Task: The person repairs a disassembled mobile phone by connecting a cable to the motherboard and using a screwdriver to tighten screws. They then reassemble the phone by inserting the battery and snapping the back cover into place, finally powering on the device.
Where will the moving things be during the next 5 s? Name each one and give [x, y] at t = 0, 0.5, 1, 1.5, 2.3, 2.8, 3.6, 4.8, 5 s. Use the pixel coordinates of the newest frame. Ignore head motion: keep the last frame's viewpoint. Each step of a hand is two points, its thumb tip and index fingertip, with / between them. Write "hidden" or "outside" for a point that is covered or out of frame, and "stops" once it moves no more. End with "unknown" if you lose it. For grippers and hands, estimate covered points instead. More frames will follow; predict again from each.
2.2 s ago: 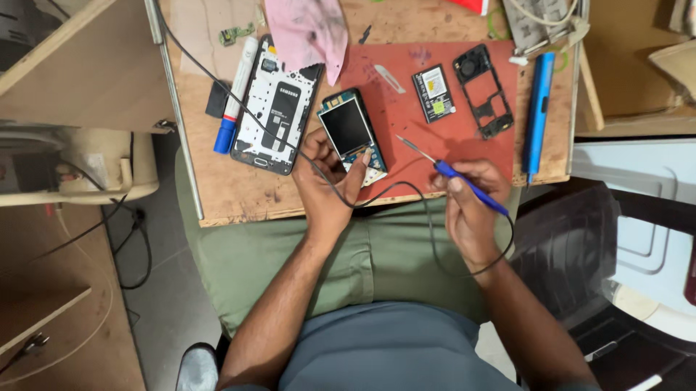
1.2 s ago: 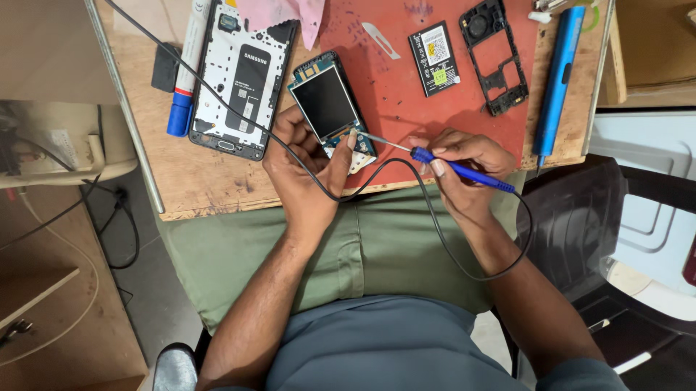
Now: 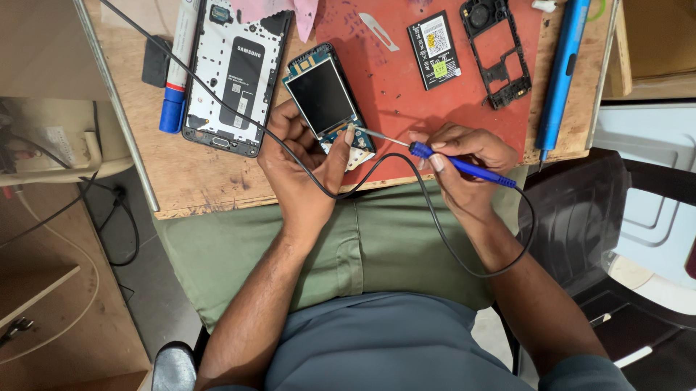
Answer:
phone motherboard with screen: [327, 106] [327, 106] [326, 106] [326, 106] [325, 105] [325, 105] [327, 162] [326, 175] [327, 176]
blue corded soldering iron: [437, 157] [449, 145] [440, 156] [436, 157] [435, 157] [434, 157] [523, 245] [481, 272] [481, 271]
left hand: [346, 133]/[314, 101] [348, 133]/[315, 100] [346, 131]/[314, 99] [346, 131]/[315, 100] [345, 131]/[314, 99] [345, 131]/[314, 99] [357, 197]/[313, 161] [362, 210]/[310, 172] [361, 211]/[309, 173]
right hand: [435, 149]/[442, 150] [447, 157]/[457, 142] [435, 150]/[446, 148] [429, 151]/[441, 150] [429, 154]/[440, 151] [430, 153]/[442, 150] [531, 262]/[554, 226] [473, 276]/[504, 252] [472, 267]/[496, 247]

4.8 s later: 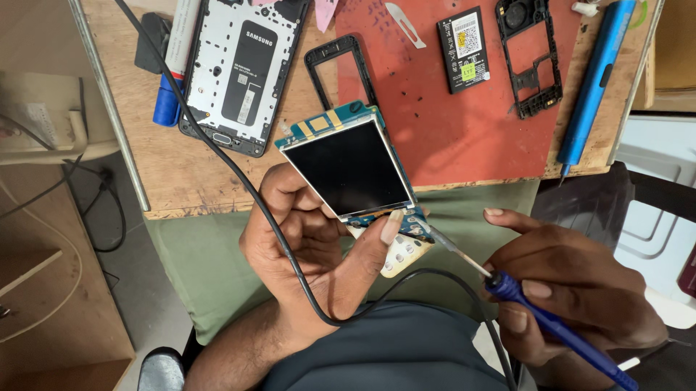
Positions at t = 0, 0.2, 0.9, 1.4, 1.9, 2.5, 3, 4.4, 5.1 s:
right hand: [509, 301]/[548, 279] [507, 290]/[537, 272] [514, 299]/[549, 281] [500, 296]/[542, 283] [500, 294]/[537, 280] [497, 291]/[530, 279] [501, 296]/[538, 283] stops

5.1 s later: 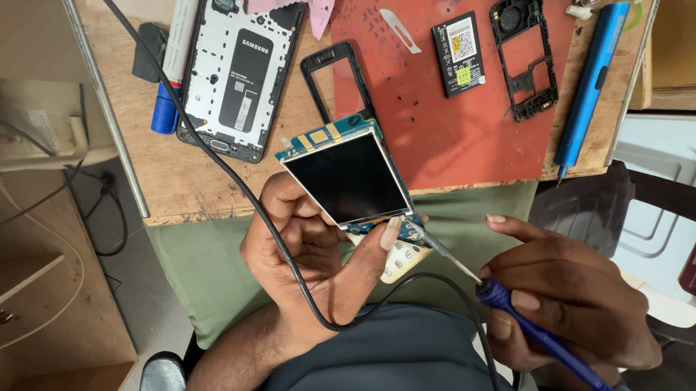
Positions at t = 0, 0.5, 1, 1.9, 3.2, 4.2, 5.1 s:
phone motherboard with screen: [355, 191] [353, 191] [352, 188] [377, 165] [398, 173] [410, 195] [406, 200]
blue corded soldering iron: [508, 305] [537, 311] [566, 285] [540, 208] [550, 204] [529, 208] [560, 204]
left hand: [388, 228]/[339, 185] [386, 227]/[336, 185] [384, 225]/[336, 183] [403, 233]/[361, 156] [415, 247]/[385, 161] [415, 254]/[401, 183] [410, 256]/[398, 182]
right hand: [498, 302]/[535, 290] [538, 309]/[581, 301] [561, 290]/[590, 269] [488, 233]/[520, 216] [478, 239]/[524, 209] [458, 245]/[515, 218] [464, 250]/[513, 219]

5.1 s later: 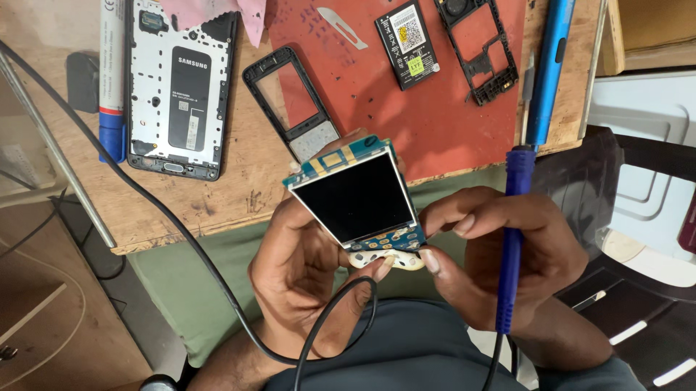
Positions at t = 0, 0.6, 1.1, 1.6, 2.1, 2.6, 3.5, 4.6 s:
phone motherboard with screen: [360, 203] [356, 194] [358, 191] [361, 186] [363, 195] [372, 208] [372, 205] [366, 198]
blue corded soldering iron: [518, 190] [511, 183] [502, 179] [507, 182] [515, 189] [511, 187] [513, 188] [519, 196]
left hand: [372, 260]/[346, 187] [376, 264]/[340, 183] [376, 261]/[342, 176] [372, 266]/[349, 171] [373, 269]/[347, 180] [388, 270]/[367, 201] [380, 266]/[363, 199] [386, 269]/[358, 185]
right hand: [428, 247]/[470, 212] [428, 249]/[465, 210] [432, 244]/[464, 215] [434, 249]/[466, 220] [433, 254]/[471, 225] [429, 254]/[472, 229] [427, 256]/[474, 230] [441, 259]/[482, 231]

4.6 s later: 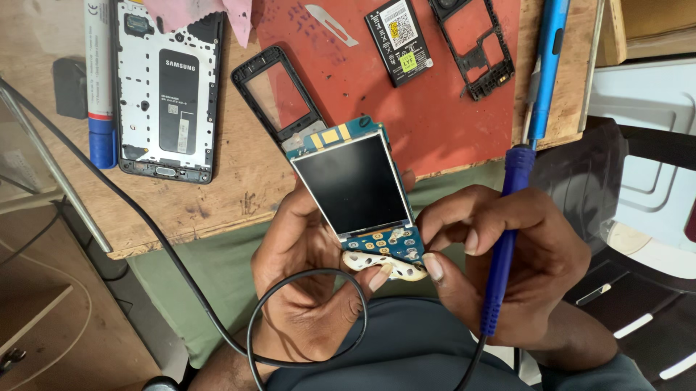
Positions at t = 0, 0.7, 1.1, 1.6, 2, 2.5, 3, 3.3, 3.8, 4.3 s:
phone motherboard with screen: [358, 197] [364, 215] [360, 206] [361, 201] [358, 198] [349, 196] [348, 198] [347, 201] [361, 208] [357, 205]
blue corded soldering iron: [514, 192] [515, 189] [515, 190] [513, 190] [515, 190] [517, 187] [522, 187] [524, 186] [507, 182] [492, 173]
left hand: [380, 269]/[349, 184] [388, 261]/[361, 188] [381, 267]/[358, 193] [381, 266]/[353, 183] [381, 271]/[351, 193] [381, 269]/[342, 179] [379, 292]/[333, 186] [375, 272]/[336, 195] [383, 253]/[353, 207] [375, 240]/[352, 196]
right hand: [435, 258]/[476, 229] [426, 256]/[470, 232] [434, 258]/[474, 229] [438, 257]/[475, 228] [438, 253]/[474, 227] [408, 287]/[463, 237] [415, 275]/[458, 232] [411, 269]/[459, 230] [414, 252]/[457, 230] [407, 241]/[449, 218]

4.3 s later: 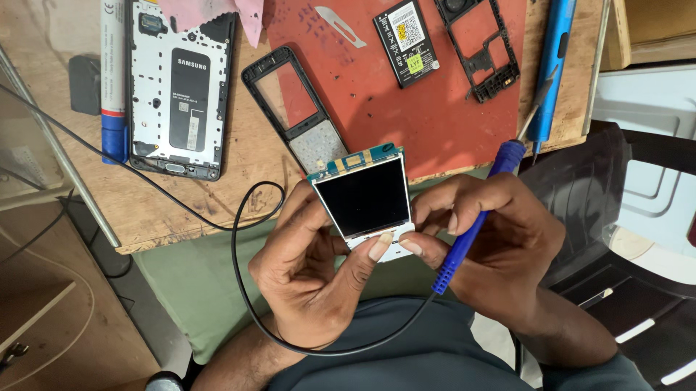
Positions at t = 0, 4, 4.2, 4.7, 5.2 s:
phone motherboard with screen: [364, 203] [368, 175] [333, 167] [213, 154] [304, 159]
black phone back frame: [478, 43] [478, 43] [478, 43] [465, 142] [441, 165]
left hand: [382, 238]/[361, 194] [388, 198]/[379, 177] [362, 187]/[346, 164] [265, 157]/[209, 135] [343, 174]/[310, 145]

